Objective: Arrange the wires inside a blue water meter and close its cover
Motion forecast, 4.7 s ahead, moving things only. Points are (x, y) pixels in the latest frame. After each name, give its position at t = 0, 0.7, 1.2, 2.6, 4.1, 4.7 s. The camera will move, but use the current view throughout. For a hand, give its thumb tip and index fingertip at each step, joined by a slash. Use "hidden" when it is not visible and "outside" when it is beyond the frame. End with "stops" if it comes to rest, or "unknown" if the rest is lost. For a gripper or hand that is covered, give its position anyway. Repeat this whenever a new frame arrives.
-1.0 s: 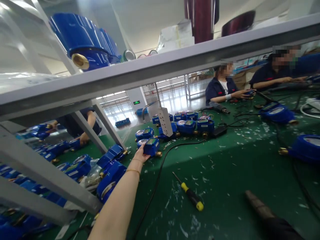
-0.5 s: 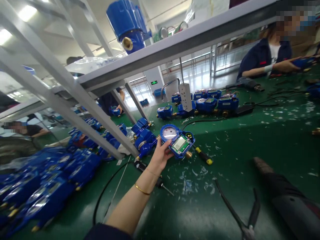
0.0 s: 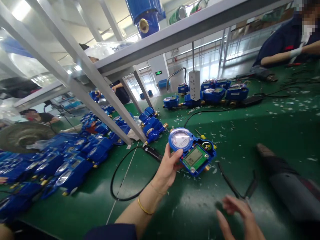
blue water meter: (191, 152) (209, 195) (207, 191) (202, 198) (200, 193) (200, 193)
blue LCD module cover with wires: (194, 158) (216, 199) (213, 193) (208, 174) (199, 161) (197, 158)
left hand: (183, 149)/(177, 140) (213, 235)/(201, 175) (220, 224)/(222, 184) (218, 191)/(209, 172) (200, 152)/(196, 160) (197, 148)/(198, 158)
right hand: (220, 210)/(226, 196) (205, 210)/(231, 178) (205, 208)/(233, 171) (213, 225)/(227, 168) (271, 197)/(247, 163) (272, 196)/(246, 165)

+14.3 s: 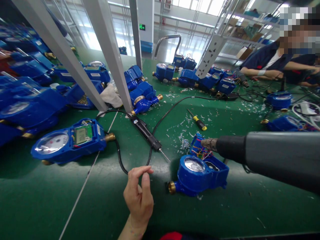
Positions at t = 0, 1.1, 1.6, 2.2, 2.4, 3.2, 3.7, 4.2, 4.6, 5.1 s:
blue LCD module cover with wires: (199, 145) (199, 145) (199, 145) (200, 140) (198, 138) (206, 139) (200, 142) (203, 142) (198, 148) (195, 145)
left hand: (145, 175)/(150, 170) (145, 171)/(148, 166) (171, 147)/(171, 142) (203, 146)/(202, 136) (204, 149)/(202, 137) (208, 150)/(203, 137) (210, 147)/(198, 138) (216, 150)/(209, 144) (212, 151)/(198, 141) (211, 140)/(197, 136)

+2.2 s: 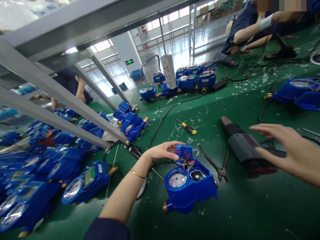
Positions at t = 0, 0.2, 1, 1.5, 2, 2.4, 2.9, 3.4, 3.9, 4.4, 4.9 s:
blue LCD module cover with wires: (183, 152) (180, 151) (183, 153) (181, 156) (182, 157) (178, 165) (175, 163) (177, 165) (175, 167) (170, 161) (166, 169)
left hand: (180, 161)/(186, 146) (181, 163)/(184, 149) (187, 163)/(184, 148) (187, 160)/(180, 151) (186, 165)/(190, 155) (187, 164)/(180, 155) (184, 153)/(179, 149) (186, 156)/(177, 157) (182, 148)/(178, 157) (179, 139)/(174, 153) (193, 172)/(187, 177)
right hand: (251, 149)/(245, 135) (188, 157)/(185, 152) (189, 165)/(197, 169) (189, 165)/(188, 161) (185, 166)/(189, 172) (186, 176)/(193, 182) (184, 171)/(188, 173) (186, 176)/(194, 177) (184, 176)/(192, 179) (196, 165)/(187, 163) (196, 164)/(190, 165)

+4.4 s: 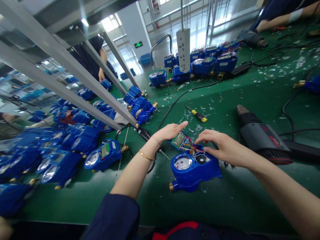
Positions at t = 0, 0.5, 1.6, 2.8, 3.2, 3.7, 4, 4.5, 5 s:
left hand: (188, 122)/(181, 136) (199, 154)/(193, 157) (192, 142)/(190, 145) (185, 137)/(182, 144) (173, 122)/(175, 126) (185, 139)/(186, 140) (192, 149)/(191, 151) (193, 145)/(193, 145) (191, 145)/(190, 147)
right hand: (203, 147)/(195, 145) (203, 147)/(197, 147) (189, 147)/(194, 152) (187, 142)/(191, 147) (188, 147)/(190, 152) (194, 146)/(194, 151) (195, 145)/(197, 150) (192, 145)/(196, 148) (198, 133)/(206, 139)

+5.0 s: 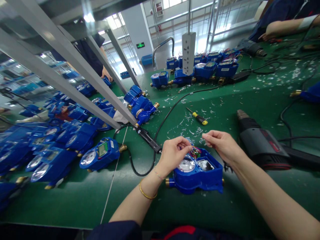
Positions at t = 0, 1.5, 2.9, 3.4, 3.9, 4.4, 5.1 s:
blue water meter: (197, 173) (197, 173) (207, 174) (203, 175) stops
left hand: (192, 147)/(192, 149) (187, 145)/(186, 150) (204, 161)/(205, 160) (208, 155)/(207, 160) (201, 156)/(200, 163) (196, 154)/(195, 155) (218, 160)/(217, 165)
right hand: (201, 135)/(207, 142) (198, 142)/(202, 147) (198, 143)/(198, 143) (211, 154)/(210, 153) (218, 160)/(217, 160) (221, 157)/(223, 155) (218, 155)/(224, 156)

